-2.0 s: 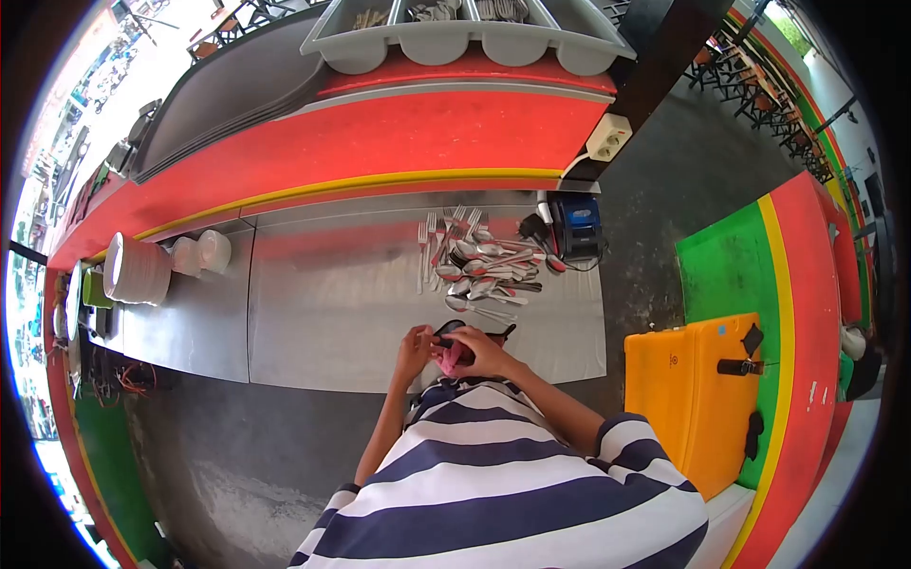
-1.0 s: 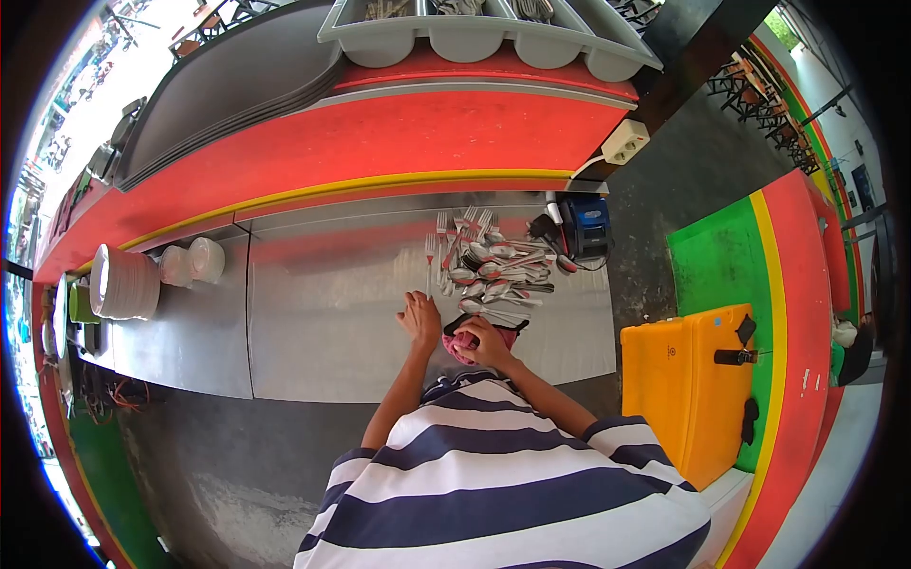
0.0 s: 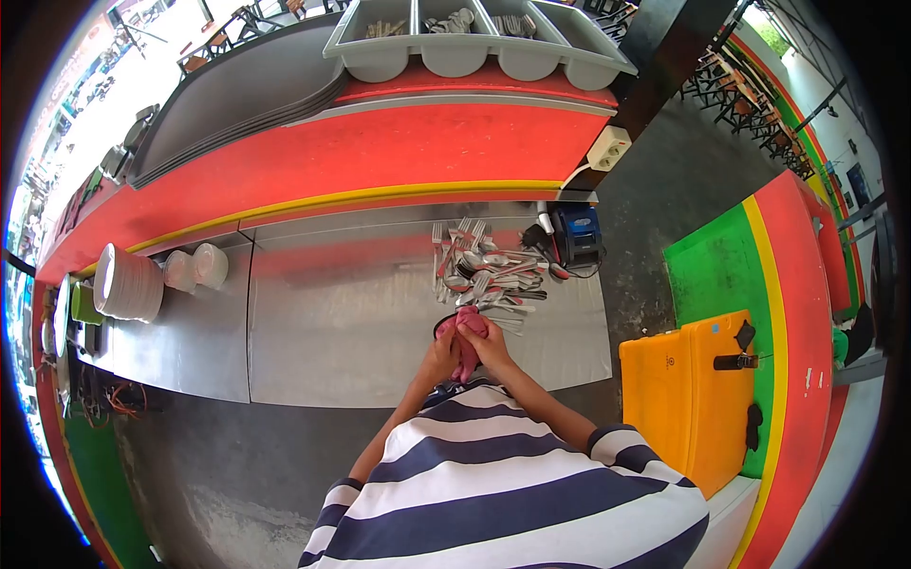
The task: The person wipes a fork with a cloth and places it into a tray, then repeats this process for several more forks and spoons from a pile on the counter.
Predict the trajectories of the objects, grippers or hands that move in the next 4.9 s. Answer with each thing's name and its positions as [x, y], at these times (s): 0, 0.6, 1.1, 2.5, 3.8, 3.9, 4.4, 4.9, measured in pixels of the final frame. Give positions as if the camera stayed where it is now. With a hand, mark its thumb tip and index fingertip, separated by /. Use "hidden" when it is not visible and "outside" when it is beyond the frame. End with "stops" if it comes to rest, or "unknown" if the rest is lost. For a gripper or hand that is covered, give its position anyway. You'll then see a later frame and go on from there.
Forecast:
pink cloth with black trim: [465, 339] [491, 319] [521, 308] [530, 316] [552, 379] [556, 376] [571, 364] [583, 336]
metal fork: [468, 316] [480, 327] [460, 310] [493, 357] [538, 373] [541, 374] [546, 376] [559, 378]
left hand: [458, 340]/[457, 334] [478, 353]/[474, 357] [456, 353]/[458, 355] [476, 383]/[479, 389] [537, 378]/[533, 377] [545, 384]/[544, 384] [551, 411]/[553, 407] [560, 401]/[562, 407]
right hand: [462, 326]/[463, 319] [492, 295]/[497, 291] [556, 276]/[541, 271] [543, 287]/[544, 285] [528, 349]/[527, 346] [533, 339]/[531, 338] [541, 314]/[536, 316] [576, 281]/[555, 283]

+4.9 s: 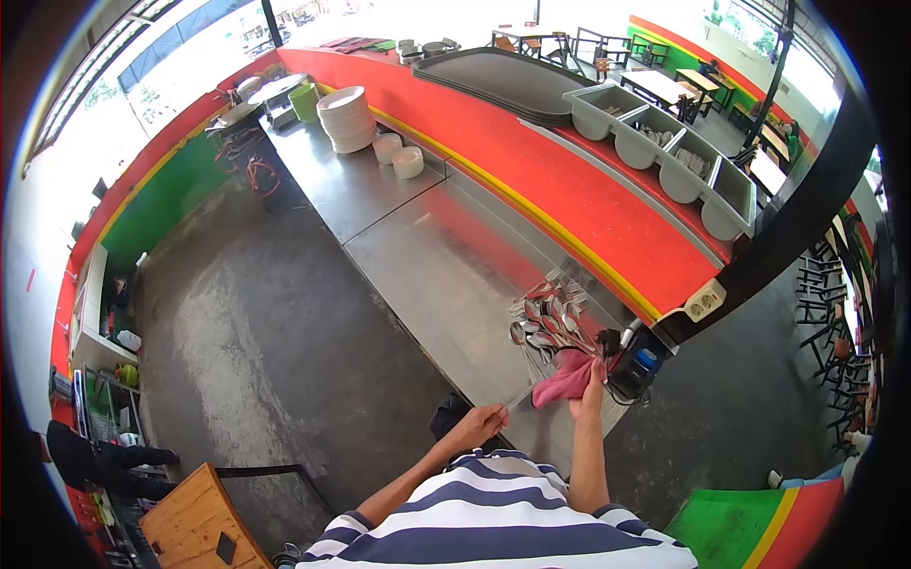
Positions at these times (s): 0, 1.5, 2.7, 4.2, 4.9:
pink cloth with black trim: [567, 377] [537, 382] [518, 341] [510, 375] [521, 363]
metal fork: [524, 395] [501, 362] [666, 165] hidden hidden
left hand: [506, 414]/[502, 424] [481, 383]/[479, 400] [653, 186]/[650, 186] [511, 330]/[504, 328] [524, 290]/[518, 291]
right hand: [601, 360]/[588, 353] [553, 363]/[543, 362] [658, 169]/[664, 172] [500, 373]/[519, 365] [509, 362]/[527, 354]

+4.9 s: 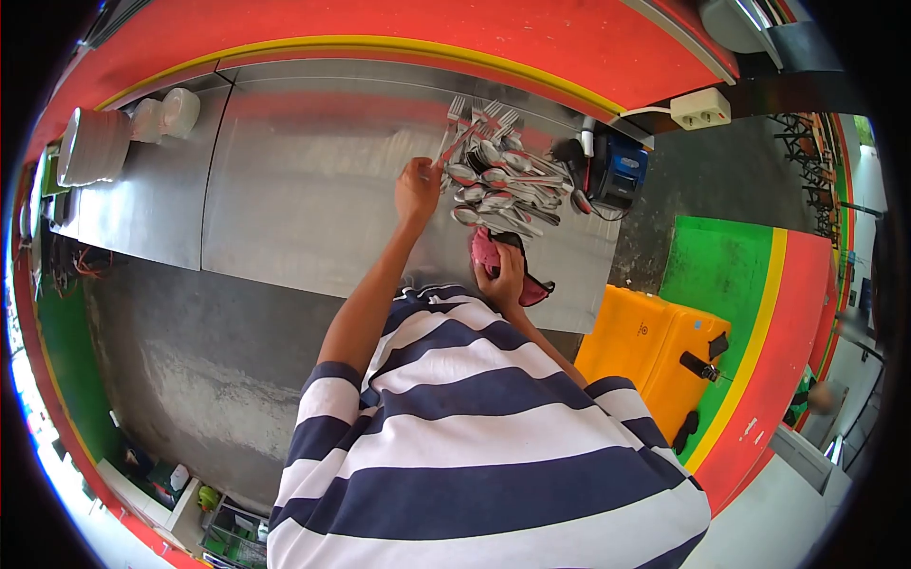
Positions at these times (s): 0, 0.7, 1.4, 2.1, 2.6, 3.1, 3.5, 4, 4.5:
pink cloth with black trim: [498, 262] [485, 253] [426, 256] [441, 239] [448, 227] [430, 250] [412, 246] [423, 245] [440, 244]
metal fork: [453, 145] [410, 181] [419, 272] [428, 249] [431, 234] [399, 244] [404, 253] [409, 246] [416, 243]
left hand: [440, 162]/[430, 165] [404, 216]/[405, 216] [417, 289]/[414, 288] [424, 269]/[414, 279] [414, 263]/[409, 274] [389, 250]/[399, 278] [399, 249]/[404, 265] [396, 260]/[397, 265] [389, 269]/[391, 273]
right hand: [480, 262]/[496, 242] [486, 247]/[490, 235] [433, 231]/[427, 230] [440, 218]/[441, 213] [448, 208]/[457, 196] [457, 214]/[443, 214] [423, 222]/[416, 223] [444, 212]/[435, 214] [457, 205]/[447, 208]

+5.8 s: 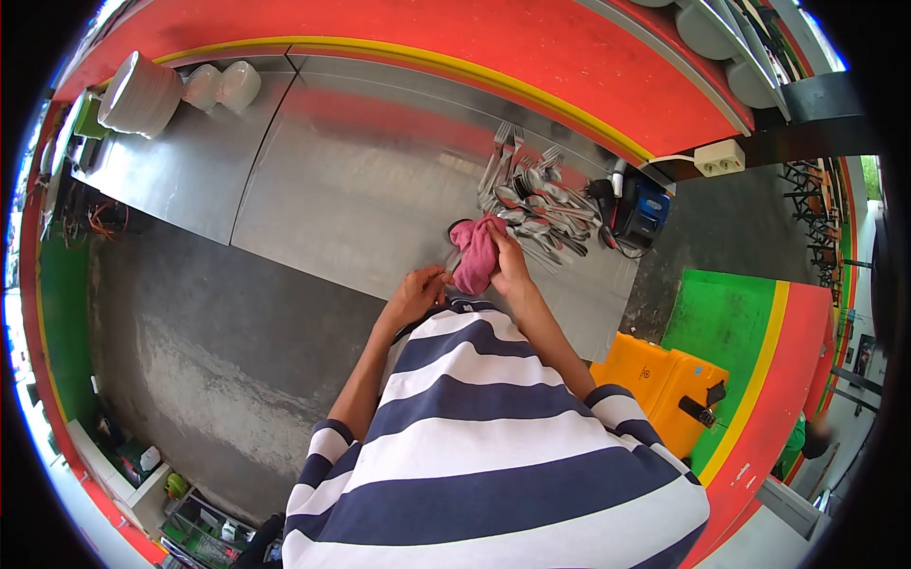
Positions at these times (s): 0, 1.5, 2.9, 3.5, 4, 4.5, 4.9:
metal fork: [457, 259] [481, 235] [475, 211] [644, 105] outside [715, 2] hidden
left hand: [447, 279]/[448, 283] [453, 258]/[462, 275] [451, 243]/[454, 266] [626, 148]/[613, 147] [734, 10]/[732, 6] [724, 2]/outside outside
right hand: [491, 223]/[483, 224] [513, 230]/[497, 224] [482, 228]/[468, 217] [632, 123]/[620, 118] outside outside/[724, 5] [757, 28]/[746, 23]

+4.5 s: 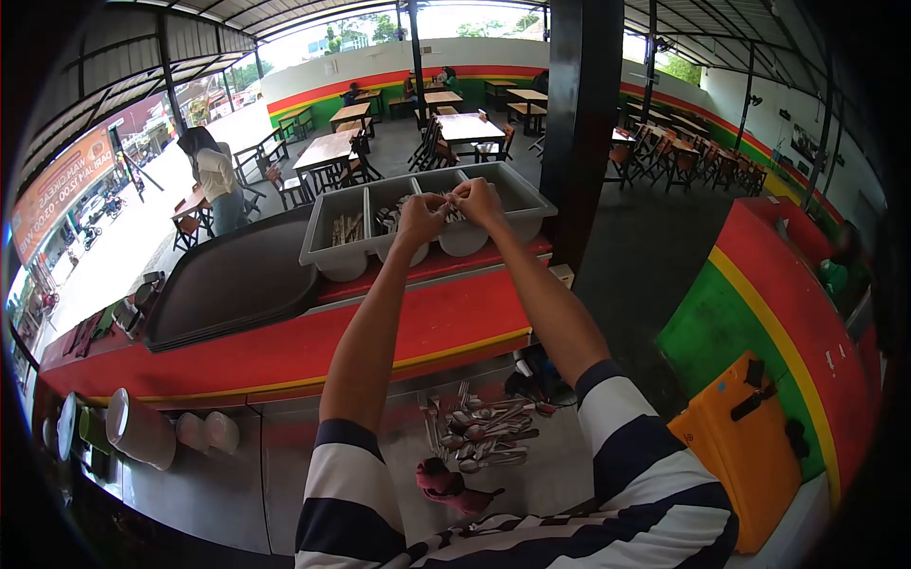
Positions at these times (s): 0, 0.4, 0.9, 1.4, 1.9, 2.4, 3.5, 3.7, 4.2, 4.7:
pink cloth with black trim: [453, 488] [453, 488] [451, 501] [453, 498] [455, 500] [465, 494] [459, 494] [464, 495] [475, 486] [499, 447]
metal fork: hidden hidden hidden [435, 424] [431, 432] [424, 451] [455, 491] [459, 487] [471, 504] [464, 503]
left hand: [448, 206]/[444, 203] [430, 220]/[436, 220] [441, 453]/[433, 454] [433, 451]/[428, 455] [436, 453]/[431, 457] [425, 476]/[431, 480] [456, 509]/[461, 511] [458, 512]/[465, 512] [467, 517]/[469, 531] [465, 530]/[470, 544]
right hand: [450, 196]/[457, 196] [462, 215]/[459, 216] [448, 515]/[435, 503] [452, 503]/[447, 490] [455, 507]/[452, 492] [466, 493]/[462, 474] [456, 489]/[450, 485] [460, 485]/[456, 482] [474, 473]/[470, 470] [506, 430]/[506, 427]

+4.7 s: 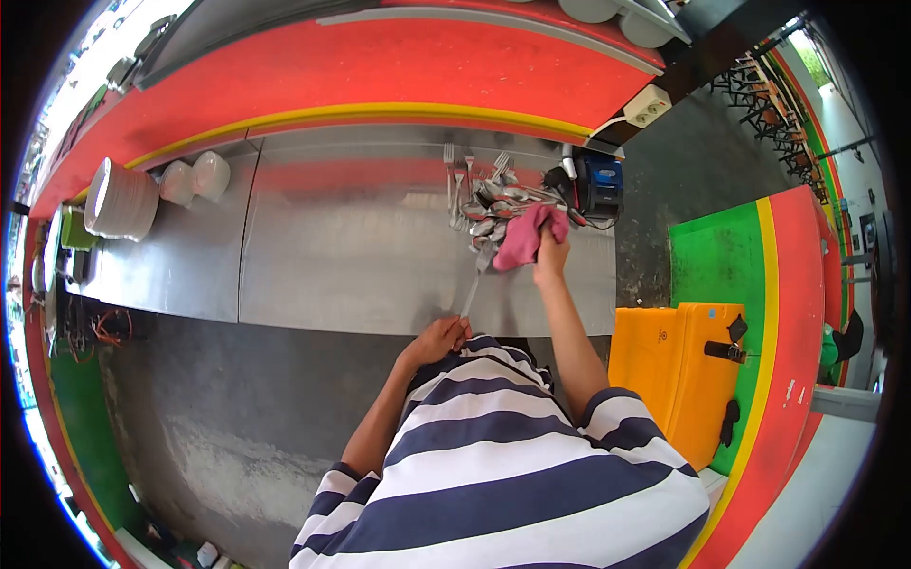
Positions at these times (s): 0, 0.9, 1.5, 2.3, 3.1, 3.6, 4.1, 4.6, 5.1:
pink cloth with black trim: [528, 235] [434, 287] [452, 299] [494, 285] [603, 272] [595, 256] [576, 274] [573, 254] [586, 256]
metal fork: [475, 284] [434, 286] [460, 281] [505, 281] [608, 287] [576, 272] [581, 270] [582, 256] [595, 257]
left hand: [465, 320]/[464, 338] [444, 306]/[449, 326] [464, 322]/[464, 332] [493, 321]/[501, 322] [605, 313]/[603, 327] [571, 299]/[570, 314] [581, 303]/[572, 304] [583, 281]/[579, 285] [585, 291]/[582, 298]
right hand: [545, 218]/[543, 216] [441, 282]/[443, 274] [459, 288]/[464, 281] [510, 268]/[512, 263] [611, 261]/[616, 253] [620, 238]/[608, 238] [581, 269]/[577, 262] [581, 238]/[577, 238] [599, 238]/[592, 238]

